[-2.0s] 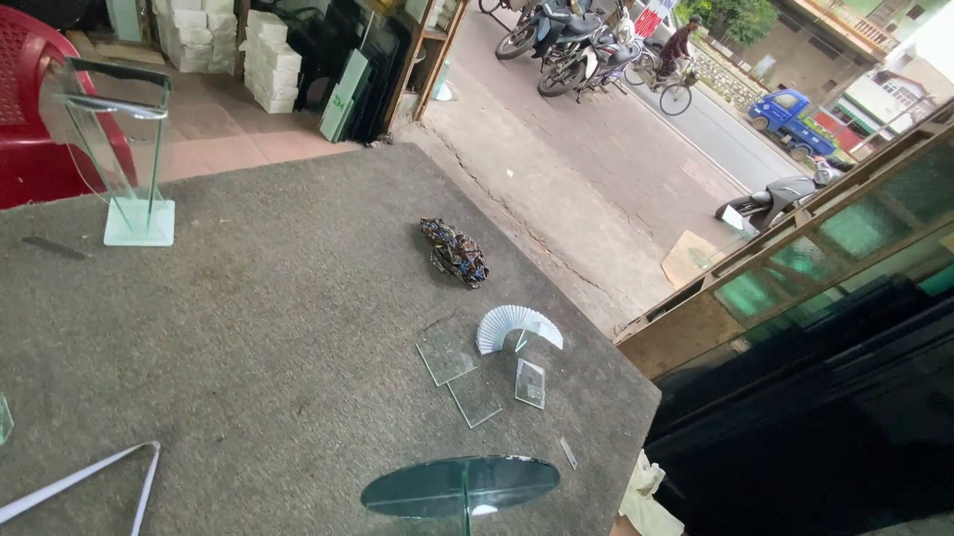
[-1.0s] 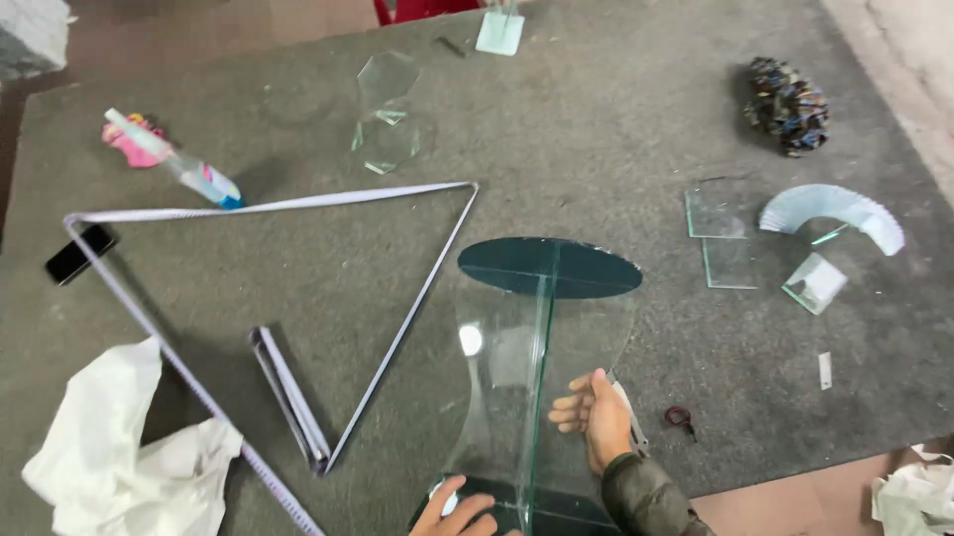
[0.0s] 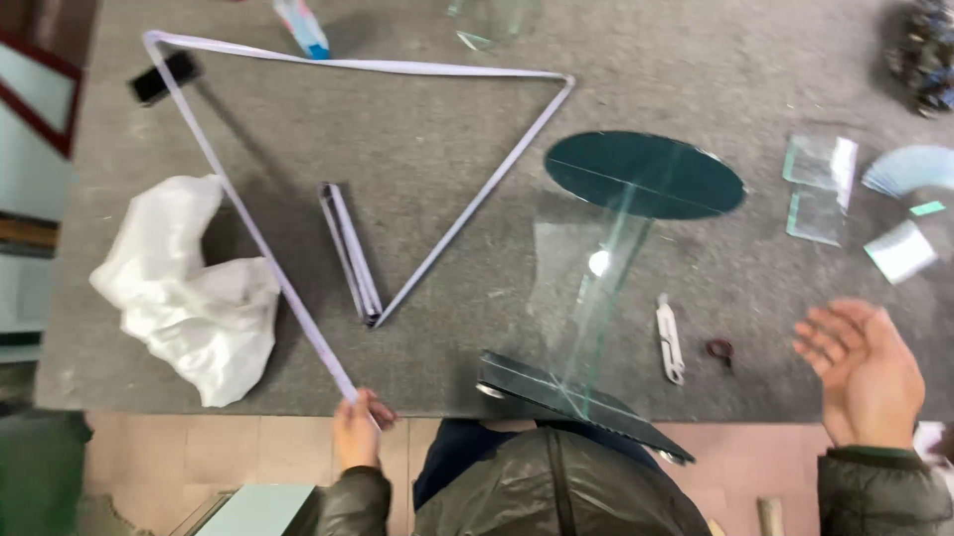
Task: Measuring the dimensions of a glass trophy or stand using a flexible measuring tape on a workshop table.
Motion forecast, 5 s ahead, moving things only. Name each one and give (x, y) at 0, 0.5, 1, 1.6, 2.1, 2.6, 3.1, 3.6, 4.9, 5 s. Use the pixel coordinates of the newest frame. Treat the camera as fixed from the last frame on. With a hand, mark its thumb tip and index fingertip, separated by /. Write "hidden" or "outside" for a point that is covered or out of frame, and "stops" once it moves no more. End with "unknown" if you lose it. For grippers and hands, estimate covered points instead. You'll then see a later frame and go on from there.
white measuring tape: (277, 271) (436, 234) (427, 243) (359, 185) (328, 174) (390, 253) (385, 254) (386, 247) (387, 265) (386, 268)
left hand: (369, 391)/(379, 394) (594, 331)/(585, 390) (638, 401)/(641, 346) outside/(595, 399) outside/(523, 475) (543, 391)/(543, 386) (580, 417)/(558, 404) (584, 408)/(563, 396) (567, 404)/(563, 402) (567, 402)/(563, 398)
right hand: (873, 309)/(826, 308) (623, 401)/(615, 347) (729, 434)/(720, 433) (712, 516)/(703, 498) (690, 499)/(690, 466) (699, 488)/(685, 471) (609, 437)/(618, 436) (607, 429)/(620, 439) (604, 423)/(603, 424) (601, 419)/(603, 421)

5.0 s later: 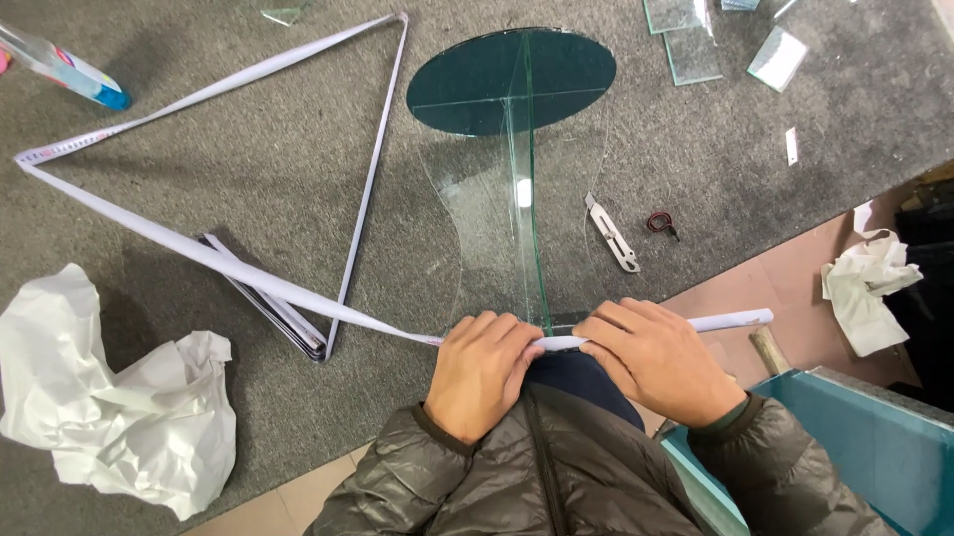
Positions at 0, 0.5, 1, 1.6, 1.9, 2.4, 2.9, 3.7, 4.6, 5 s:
white measuring tape: (306, 298) (315, 304) (336, 301) (351, 287) (353, 289) (357, 285) (378, 286) (386, 277) (365, 286) (369, 281)
left hand: (541, 345)/(538, 342) (550, 354)/(536, 360) (540, 341)/(537, 358) (544, 336)/(525, 364) (536, 333)/(527, 362) (543, 340)/(532, 367) (556, 333)/(540, 364) (571, 326)/(552, 359) (559, 351)/(547, 352) (543, 368)/(550, 372)
right hand: (581, 344)/(585, 345) (580, 354)/(591, 357) (601, 333)/(591, 349) (603, 336)/(595, 355) (610, 334)/(597, 352) (611, 334)/(603, 349) (629, 332)/(614, 350) (629, 331)/(621, 348) (632, 330)/(627, 340) (625, 332)/(630, 342)

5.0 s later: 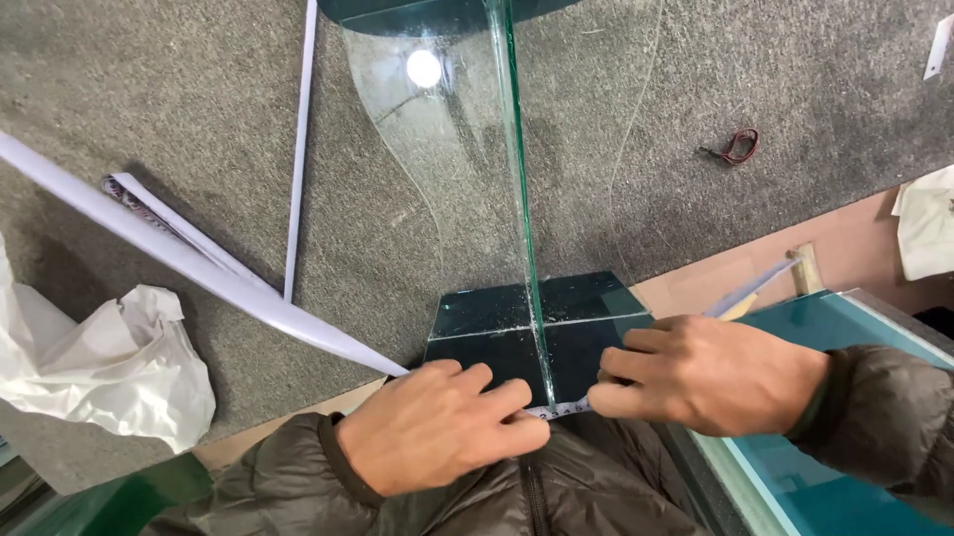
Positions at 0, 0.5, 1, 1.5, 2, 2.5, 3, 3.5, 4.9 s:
white measuring tape: (276, 313) (258, 325) (258, 287) (270, 286) (292, 283) (293, 292) (283, 302) (294, 296) (408, 326)
left hand: (506, 421)/(512, 431) (513, 383)/(487, 405) (540, 409)/(498, 421) (555, 400)/(509, 415) (548, 391)/(511, 408) (556, 412)/(507, 403) (558, 400)/(513, 401) (546, 424)/(543, 403) (423, 390)/(429, 373)
right hand: (618, 388)/(623, 396) (606, 357)/(667, 371) (598, 395)/(660, 391) (606, 407)/(662, 371) (598, 399)/(657, 367) (612, 397)/(665, 363) (611, 398)/(672, 369) (629, 436)/(646, 385) (685, 329)/(672, 323)

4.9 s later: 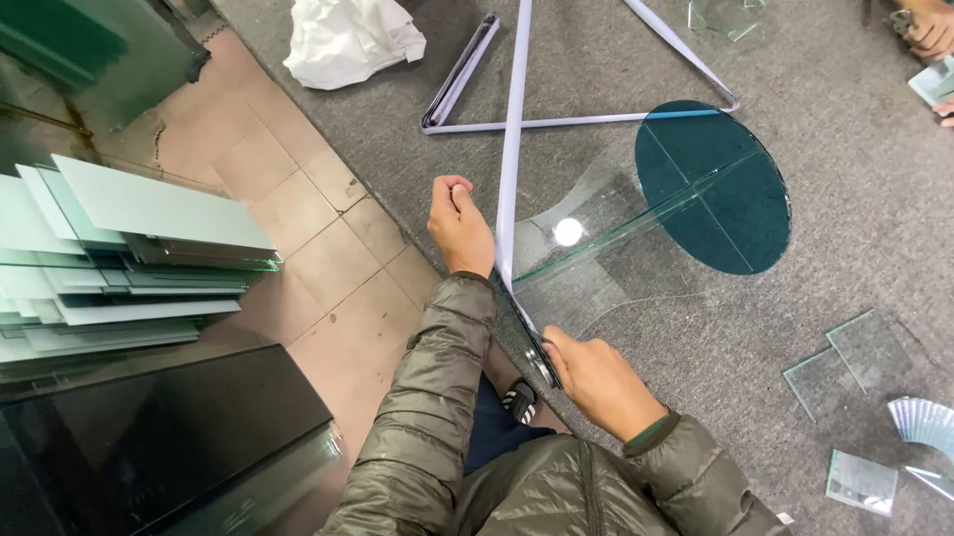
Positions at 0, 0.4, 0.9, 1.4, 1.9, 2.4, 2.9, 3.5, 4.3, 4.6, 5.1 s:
white measuring tape: (510, 164) (513, 157) (495, 159) (441, 158) (452, 129) (411, 188) (440, 164) (499, 133) (476, 90) stops
left hand: (455, 190)/(467, 193) (455, 191)/(471, 192) (461, 153)/(485, 185) (474, 133)/(456, 132) (441, 33)/(448, 75) (401, 63)/(402, 117) (427, 56)/(432, 104) (488, 271)/(499, 253) (459, 207)/(454, 201) (473, 213)/(461, 192) (478, 216)/(456, 192)
right hand: (554, 348)/(544, 353) (567, 393)/(574, 394) (582, 409)/(593, 408) (545, 396)/(558, 390) (544, 403)/(557, 407) (544, 417)/(557, 414) (557, 382)/(556, 411) (530, 351)/(548, 387) (534, 339)/(547, 374) (527, 345)/(544, 380) (526, 338)/(546, 374)

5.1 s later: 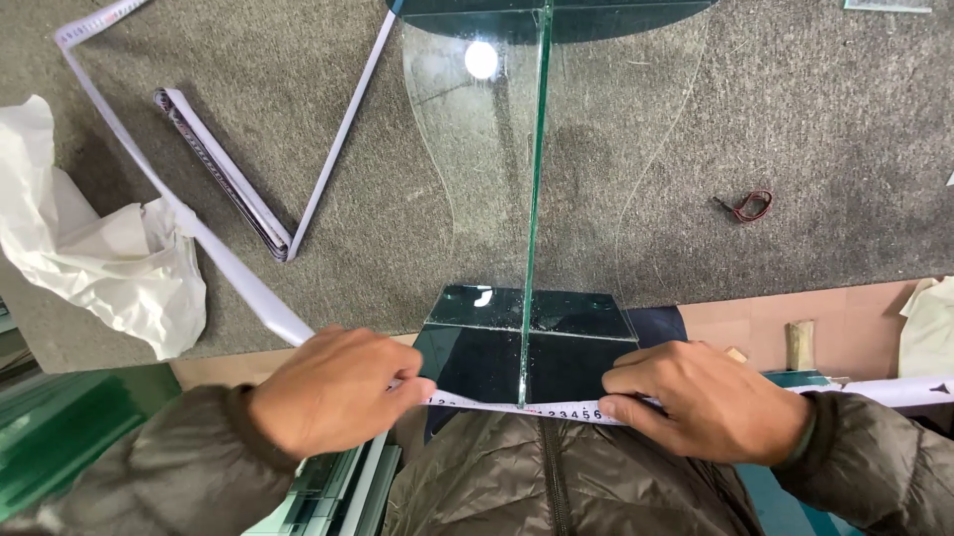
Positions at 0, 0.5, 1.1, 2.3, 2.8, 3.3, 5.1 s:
white measuring tape: (261, 302) (295, 284) (292, 271) (290, 295) (251, 325) (282, 332) (220, 236)
left hand: (426, 376)/(385, 402) (483, 398)/(436, 405) (478, 391)/(436, 400) (479, 415)/(482, 395) (403, 377)/(378, 369) (386, 354)/(368, 363) (529, 338)/(505, 319)
right hand: (597, 402)/(652, 410) (574, 404)/(624, 408) (566, 402)/(622, 410) (581, 443)/(620, 403) (686, 418)/(706, 383) (719, 380)/(740, 376) (581, 339)/(599, 335)

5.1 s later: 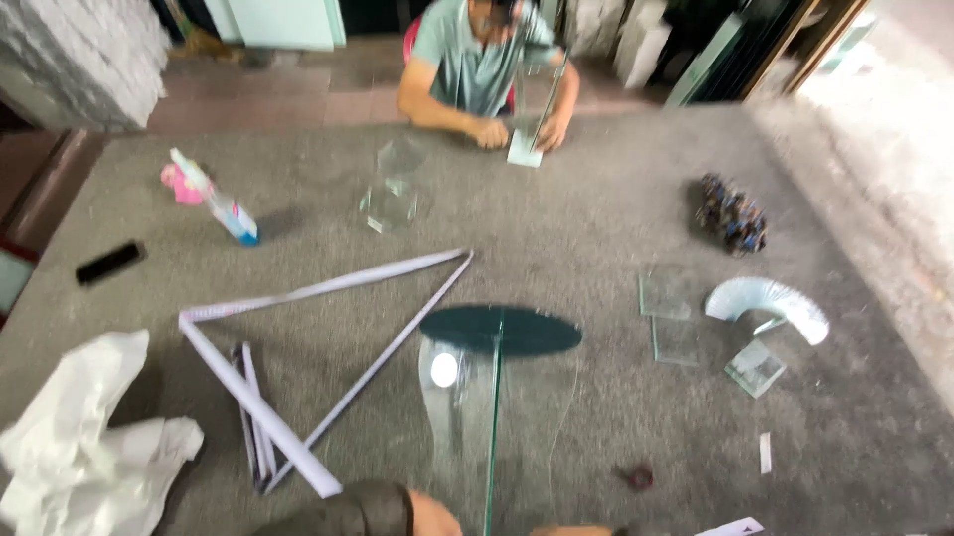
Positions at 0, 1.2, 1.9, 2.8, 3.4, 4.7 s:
white measuring tape: (276, 429) (340, 465) (330, 470) (335, 466) (345, 473) (402, 454)

